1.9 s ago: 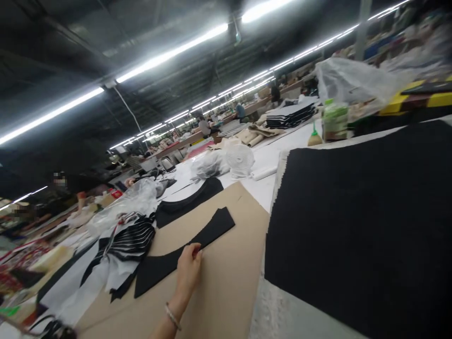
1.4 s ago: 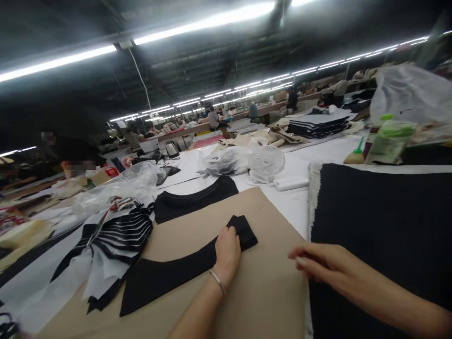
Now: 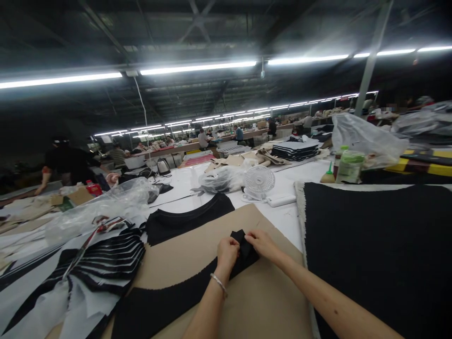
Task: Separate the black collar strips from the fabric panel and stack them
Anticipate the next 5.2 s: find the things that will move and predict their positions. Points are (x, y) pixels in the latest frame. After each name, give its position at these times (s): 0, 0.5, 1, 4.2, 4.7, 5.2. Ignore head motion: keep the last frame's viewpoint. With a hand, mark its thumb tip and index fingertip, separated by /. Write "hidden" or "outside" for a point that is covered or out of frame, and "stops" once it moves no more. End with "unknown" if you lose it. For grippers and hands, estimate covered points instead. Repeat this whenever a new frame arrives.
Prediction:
black curved collar strip: (186, 293) (188, 293) (187, 293) outside outside outside
left hand: (239, 247)/(240, 248) (244, 247)/(242, 247) (237, 238)/(237, 243) outside/(176, 333) unknown
right hand: (243, 237)/(246, 240) (245, 240)/(249, 242) (249, 242)/(253, 243) outside outside unknown

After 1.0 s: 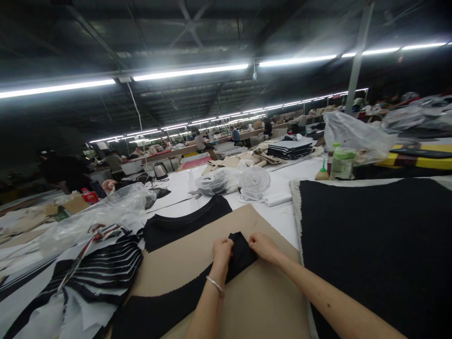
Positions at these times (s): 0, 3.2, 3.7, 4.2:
black curved collar strip: (185, 298) outside outside outside
left hand: (234, 239)/(234, 245) outside unknown
right hand: (246, 243)/(251, 244) outside outside unknown

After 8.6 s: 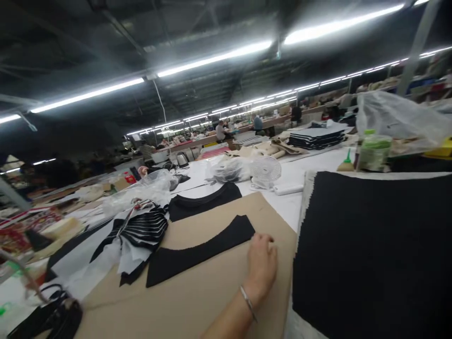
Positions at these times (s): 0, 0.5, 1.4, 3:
black curved collar strip: (201, 251) (201, 254) (201, 257) (125, 221)
left hand: (272, 247)/(274, 242) (231, 232)/(235, 232) (241, 225)/(245, 226) (43, 168)/(44, 163)

